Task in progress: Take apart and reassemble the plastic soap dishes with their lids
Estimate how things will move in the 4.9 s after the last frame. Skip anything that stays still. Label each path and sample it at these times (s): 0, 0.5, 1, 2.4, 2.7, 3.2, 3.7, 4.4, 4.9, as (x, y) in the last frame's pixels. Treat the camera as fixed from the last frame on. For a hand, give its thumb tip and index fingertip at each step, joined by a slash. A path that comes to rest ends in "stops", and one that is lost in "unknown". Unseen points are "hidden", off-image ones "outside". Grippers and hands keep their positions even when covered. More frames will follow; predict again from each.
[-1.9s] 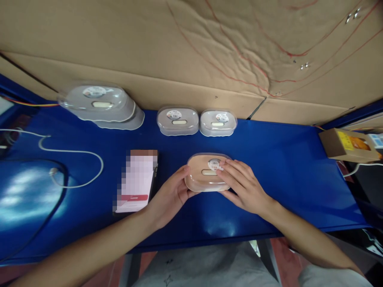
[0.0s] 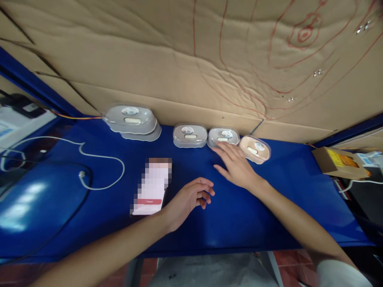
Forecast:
grey soap dish tray: (190, 136) (200, 166) (221, 190) (226, 195) (227, 195) (237, 182) (225, 184) (224, 185) (222, 193)
clear soap dish lid with sticker: (190, 134) (200, 164) (226, 174) (230, 159) stops
cream soap dish base: hidden hidden hidden hidden hidden (226, 211) (229, 235) (225, 225) (224, 218)
left hand: (209, 186)/(212, 187) (217, 198)/(218, 203) (220, 220)/(225, 192) (219, 215)/(213, 177) (219, 217)/(213, 177) (211, 225)/(221, 186) (214, 253)/(223, 227) (217, 245)/(220, 219) (219, 225)/(232, 218)
right hand: (217, 164)/(212, 148) (203, 180)/(201, 165) (229, 187)/(231, 171) (229, 213)/(220, 191) (231, 210)/(221, 191) (239, 197)/(234, 180) (223, 202)/(219, 184) (225, 206)/(220, 192) (228, 211)/(227, 205)

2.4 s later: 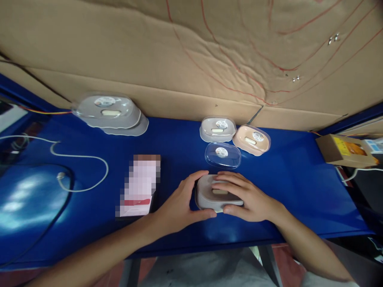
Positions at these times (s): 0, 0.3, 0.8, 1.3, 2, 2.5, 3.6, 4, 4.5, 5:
grey soap dish tray: (219, 193) (220, 194) (231, 180) (219, 181) (218, 182) (215, 191) (209, 189) (207, 185) stops
cream soap dish base: hidden hidden (220, 208) (223, 232) (220, 222) (218, 217) hidden hidden hidden hidden
left hand: (213, 214)/(206, 173) (212, 216)/(206, 173) (206, 222)/(214, 184) (208, 251)/(217, 224) (211, 243)/(214, 216) (213, 223)/(226, 217) (209, 203)/(203, 192) (206, 200)/(210, 182) (204, 199)/(209, 182) (201, 201)/(208, 180)
right hand: (222, 212)/(212, 189) (224, 210)/(214, 188) (234, 195)/(228, 176) (217, 199)/(212, 180) (218, 203)/(213, 188) (221, 210)/(220, 203) (223, 200)/(213, 197) (224, 194)/(215, 188) (227, 180)/(220, 166) (234, 166)/(232, 151)

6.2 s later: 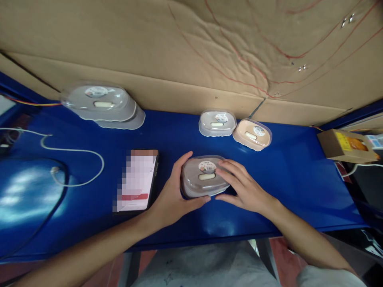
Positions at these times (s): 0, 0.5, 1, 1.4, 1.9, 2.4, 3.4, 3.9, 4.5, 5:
peach soap dish tray: (252, 136) (252, 136) (252, 136) (252, 136) (252, 136) (252, 136) (253, 136) (241, 153) (217, 202) (215, 205)
clear soap dish lid with sticker: (253, 133) (253, 133) (253, 133) (253, 133) (253, 133) (253, 133) (255, 133) (243, 151) (231, 160) (228, 153)
grey soap dish tray: (206, 179) (207, 180) (208, 180) (210, 184) (210, 178) (184, 150) (175, 130) (172, 122) stops
clear soap dish lid with sticker: (206, 174) (208, 175) (208, 175) (211, 177) (209, 175) (185, 147) (175, 127) (171, 119) stops
left hand: (209, 197)/(192, 154) (210, 199)/(194, 156) (207, 199)/(193, 155) (201, 197)/(198, 156) (190, 168)/(199, 163) (179, 153)/(167, 137) unknown
right hand: (218, 197)/(216, 170) (221, 195)/(219, 172) (223, 196)/(227, 170) (230, 193)/(235, 177) (228, 188)/(225, 184) (223, 183)/(222, 165) (248, 149)/(252, 134) (240, 166)/(243, 145) (233, 180)/(231, 154) (229, 167)/(228, 150)

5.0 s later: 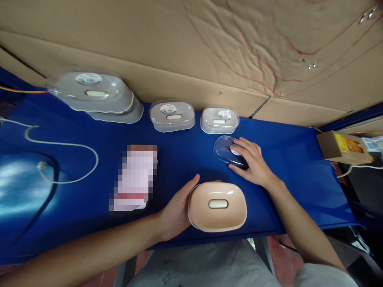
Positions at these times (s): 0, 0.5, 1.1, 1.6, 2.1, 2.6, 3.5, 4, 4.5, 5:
peach soap dish tray: (217, 206) (215, 201) (213, 195) (225, 169) (221, 170) (232, 159) (232, 160) (226, 170) (218, 178) (215, 179)
clear soap dish lid with sticker: (231, 152) (251, 143) stops
cream soap dish base: hidden hidden hidden (217, 220) (217, 221) (217, 197) (213, 188) (209, 184) (211, 189) hidden
left hand: (201, 175)/(221, 184) (197, 171)/(219, 178) (192, 168)/(213, 172) (219, 214)/(223, 194) (221, 218)/(221, 207) (204, 190)/(212, 179) (204, 203)/(214, 174) (206, 198)/(203, 159) (211, 200)/(201, 160) (213, 205)/(211, 170)
right hand: (230, 166)/(230, 149) (227, 232)/(213, 189) (225, 224)/(209, 193) (228, 187)/(225, 163) (220, 188)/(218, 164) (229, 175)/(226, 156) (228, 173)/(222, 163) (231, 187)/(222, 178) (220, 199)/(211, 192) (217, 200)/(210, 187)

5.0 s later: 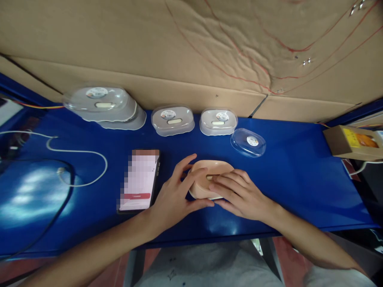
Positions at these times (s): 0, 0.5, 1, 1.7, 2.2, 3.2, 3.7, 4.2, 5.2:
clear soap dish lid with sticker: (248, 143) (248, 143) (247, 142) (242, 148) (215, 177) (214, 177) (211, 175) (211, 174) (210, 170)
left hand: (212, 204)/(209, 171) (199, 176)/(203, 165) (201, 178)/(207, 170) (198, 173)/(207, 173) (192, 163)/(210, 169) (198, 171)/(211, 172) (197, 170)/(208, 169) (192, 166)/(208, 170) (191, 166)/(203, 165)
right hand: (217, 200)/(209, 187) (227, 195)/(218, 186) (237, 161)/(242, 139) (240, 158)/(246, 141) (223, 199)/(219, 170) (221, 199)/(216, 171) (220, 197)/(217, 170) (221, 199)/(216, 172) (224, 189)/(220, 165)

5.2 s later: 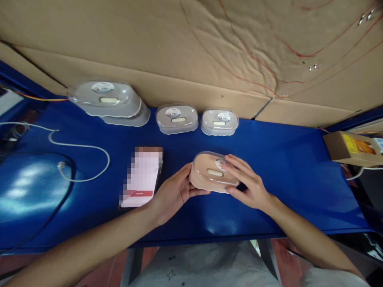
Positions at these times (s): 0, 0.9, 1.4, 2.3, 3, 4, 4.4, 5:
peach soap dish tray: (214, 174) (234, 152) (249, 149) (241, 140) (231, 131) stops
clear soap dish lid with sticker: (215, 170) (236, 148) (251, 144) (244, 136) (232, 128) stops
light grey soap dish: (220, 124) (220, 124) (220, 124) (218, 176) (223, 182) (227, 182) (228, 188) (230, 191)
clear soap dish lid with sticker: (220, 120) (220, 120) (220, 120) (220, 175) (224, 179) (228, 177) (235, 165) (231, 158)
left hand: (195, 165)/(207, 164) (191, 163)/(206, 164) (208, 171)/(211, 156) (202, 189)/(215, 178) (221, 200)/(220, 163) (225, 201)/(211, 158) (220, 210)/(217, 165) (225, 212)/(221, 172)
right hand: (227, 189)/(225, 165) (241, 167)/(242, 145) (258, 159)/(254, 141) (250, 151)/(246, 133) (229, 198)/(222, 176) (233, 198)/(229, 169) (239, 176)/(234, 159) (236, 215)/(227, 176)

